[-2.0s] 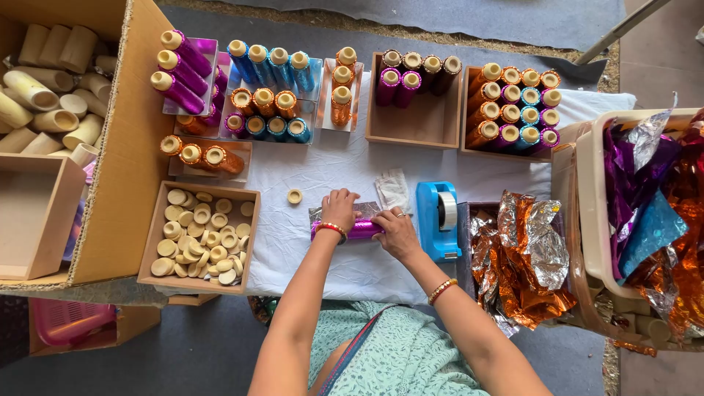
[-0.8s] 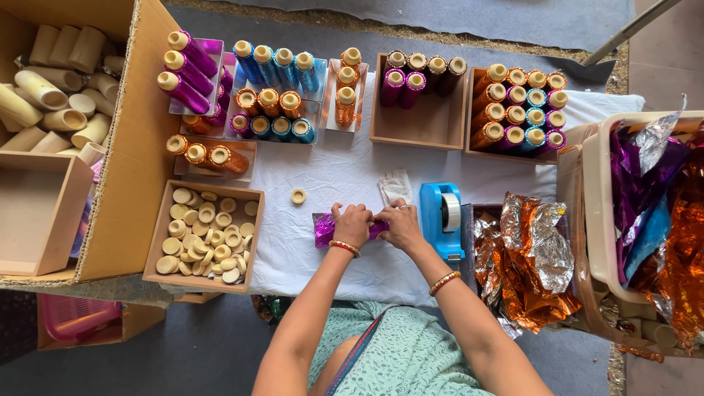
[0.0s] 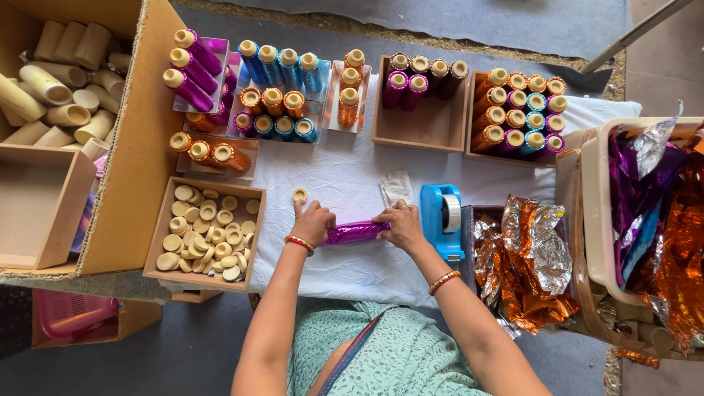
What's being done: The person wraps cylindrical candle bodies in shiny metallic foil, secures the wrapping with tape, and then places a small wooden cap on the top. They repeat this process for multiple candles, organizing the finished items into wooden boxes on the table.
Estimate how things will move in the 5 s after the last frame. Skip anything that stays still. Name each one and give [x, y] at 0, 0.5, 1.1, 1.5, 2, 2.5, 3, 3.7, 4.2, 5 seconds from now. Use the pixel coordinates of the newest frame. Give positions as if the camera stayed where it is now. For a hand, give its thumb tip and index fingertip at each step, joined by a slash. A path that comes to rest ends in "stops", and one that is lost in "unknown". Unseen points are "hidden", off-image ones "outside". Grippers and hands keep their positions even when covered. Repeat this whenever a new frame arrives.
strip of clear tape: hidden hidden hidden hidden hidden hidden [452, 243] [451, 256] [451, 260] [378, 218]
left hand: [329, 224]/[332, 226] [363, 243]/[367, 224] stops
right hand: [376, 239]/[373, 220] [377, 238]/[373, 220] [377, 234]/[373, 220] [375, 234]/[373, 219] [385, 233]/[381, 226] [466, 251]/[467, 245] [453, 245]/[451, 247] [450, 261]/[468, 253] [452, 261]/[468, 251] [387, 225]/[383, 212]

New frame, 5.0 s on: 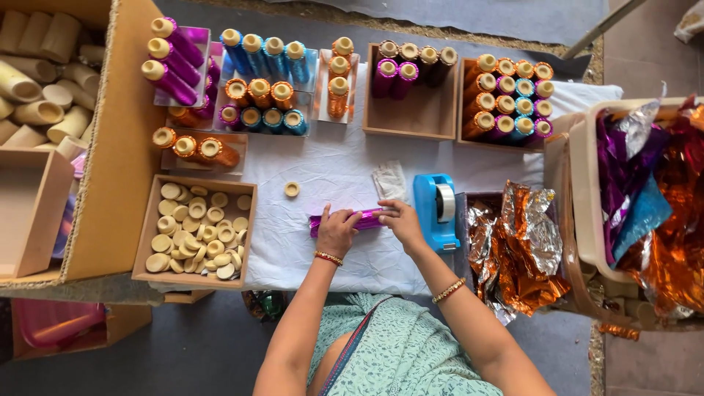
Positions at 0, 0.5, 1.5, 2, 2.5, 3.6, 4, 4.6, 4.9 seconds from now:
strip of clear tape: [371, 210] [354, 223] hidden hidden hidden [374, 223] stops
right hand: [380, 217]/[376, 204] [352, 233]/[350, 225] [350, 232]/[347, 208] [353, 230]/[350, 226] [353, 226]/[354, 220] [381, 226]/[375, 220] [384, 227]/[377, 221] [378, 237]/[376, 213] [382, 245]/[373, 217]

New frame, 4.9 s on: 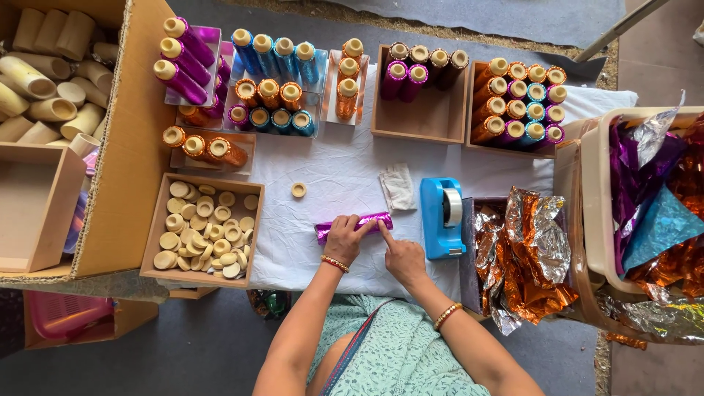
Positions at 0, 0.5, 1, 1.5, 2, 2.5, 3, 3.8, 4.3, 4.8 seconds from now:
purple foil-wrapped cylinder: [354, 227] [355, 226] [354, 227] [342, 230] [349, 230] [348, 231] [358, 224] [362, 223] [367, 216] [370, 215]
strip of clear tape: [381, 221] [388, 195] hidden hidden hidden hidden hidden hidden hidden hidden
left hand: [356, 232]/[375, 219] [357, 230]/[375, 218] [360, 234]/[370, 217] [348, 240]/[358, 220] [354, 240]/[364, 219] [352, 242]/[361, 222] [363, 235]/[373, 216] [349, 201]/[353, 195] [352, 228]/[351, 209] [352, 231]/[354, 205]
right hand: [388, 248]/[380, 220] [394, 241]/[394, 207] [390, 257]/[380, 231] [548, 251]/[545, 263] [603, 279]/[639, 279] [580, 274]/[582, 273] [488, 248]/[484, 242] [370, 232]/[360, 210] [365, 233]/[368, 205] [364, 230]/[370, 209]

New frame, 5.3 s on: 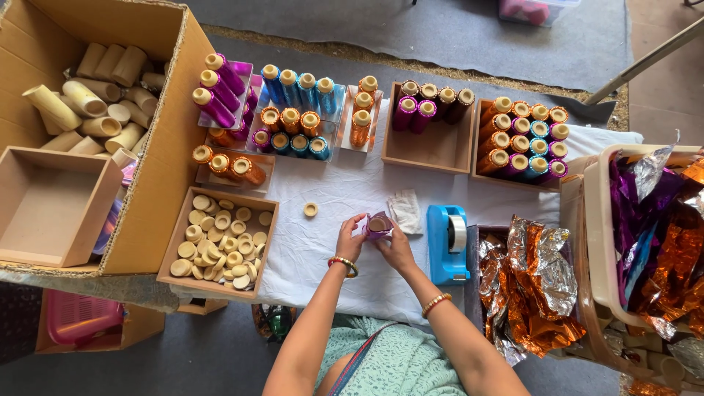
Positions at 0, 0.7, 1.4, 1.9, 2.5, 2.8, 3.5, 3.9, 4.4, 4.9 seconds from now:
left hand: [363, 238]/[364, 216] [371, 225]/[367, 215] [373, 223]/[372, 220] [370, 227]/[364, 216] [372, 223]/[375, 216] [373, 228]/[375, 219] stops
right hand: [375, 239]/[378, 218] [378, 236]/[382, 218] [376, 234]/[381, 219] [377, 227]/[386, 218] [383, 227]/[380, 219] [380, 228]/[381, 220] [380, 223]/[380, 220] [382, 230]/[381, 221] [378, 226]/[379, 221] [382, 231]/[382, 217]

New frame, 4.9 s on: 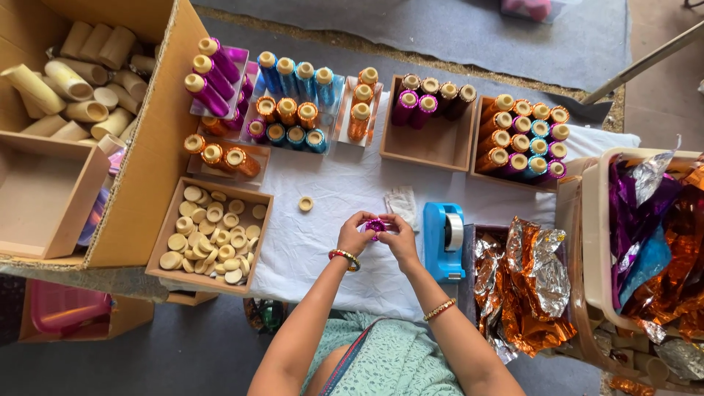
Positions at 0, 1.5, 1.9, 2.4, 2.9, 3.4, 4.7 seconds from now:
purple foil-wrapped cylinder: [375, 228] [343, 219] [301, 177] stops
small round wooden cap: [306, 204] [306, 204] [306, 204] [306, 204] [311, 204] [340, 234] [356, 232]
small white cloth: [400, 205] [400, 205] [400, 205] [400, 205] [404, 202] [372, 229] [368, 232]
left hand: [373, 229]/[375, 220] [323, 217]/[333, 211] [311, 238]/[321, 240] [314, 239]/[322, 243] [314, 220]/[312, 202] [343, 235]/[339, 231] [368, 233]/[363, 229]
right hand: [379, 233]/[379, 218] [340, 228]/[344, 202] [298, 186]/[297, 163] [304, 200]/[310, 157] [395, 221]/[395, 202] [371, 239]/[368, 220] [376, 233]/[373, 225]

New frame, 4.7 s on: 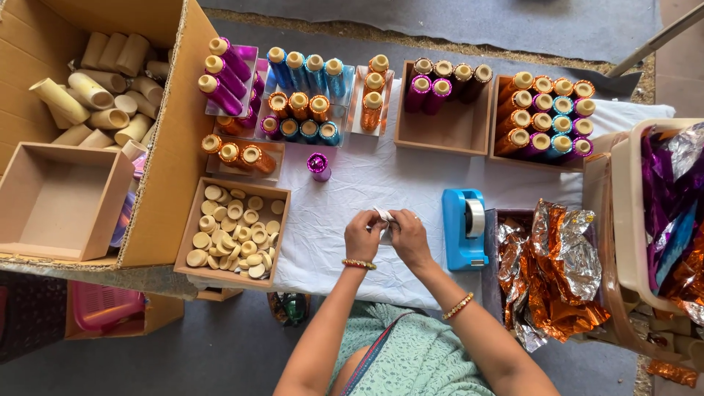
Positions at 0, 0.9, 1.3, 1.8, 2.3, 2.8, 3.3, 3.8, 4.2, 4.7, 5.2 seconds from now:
small round wooden cap: [373, 222] [371, 216] [372, 211] [370, 213] [369, 213] [368, 212] [367, 212] [368, 212] [369, 213] [370, 213] [367, 204]
small white cloth: [385, 221] [382, 214] [384, 213] [380, 212] [380, 211] [378, 211] [378, 213] [379, 211] [381, 209] stops
left hand: [384, 223]/[380, 219] [376, 218]/[375, 210] [376, 217]/[375, 209] [375, 218]/[373, 209] [374, 214]/[375, 206] [374, 216]/[373, 206] [375, 215]/[372, 208] [373, 214]/[373, 207] [374, 213]/[375, 205] [372, 214]/[375, 203] [374, 207]/[372, 199]
right hand: [392, 222]/[390, 214] [386, 216]/[383, 209] [388, 214]/[384, 206] [385, 215]/[383, 207] [383, 215]/[381, 204] [384, 215]/[383, 203] [381, 219]/[380, 207] [382, 216]/[381, 205] [383, 214]/[382, 203] [383, 217]/[380, 204] [383, 209]/[381, 198]

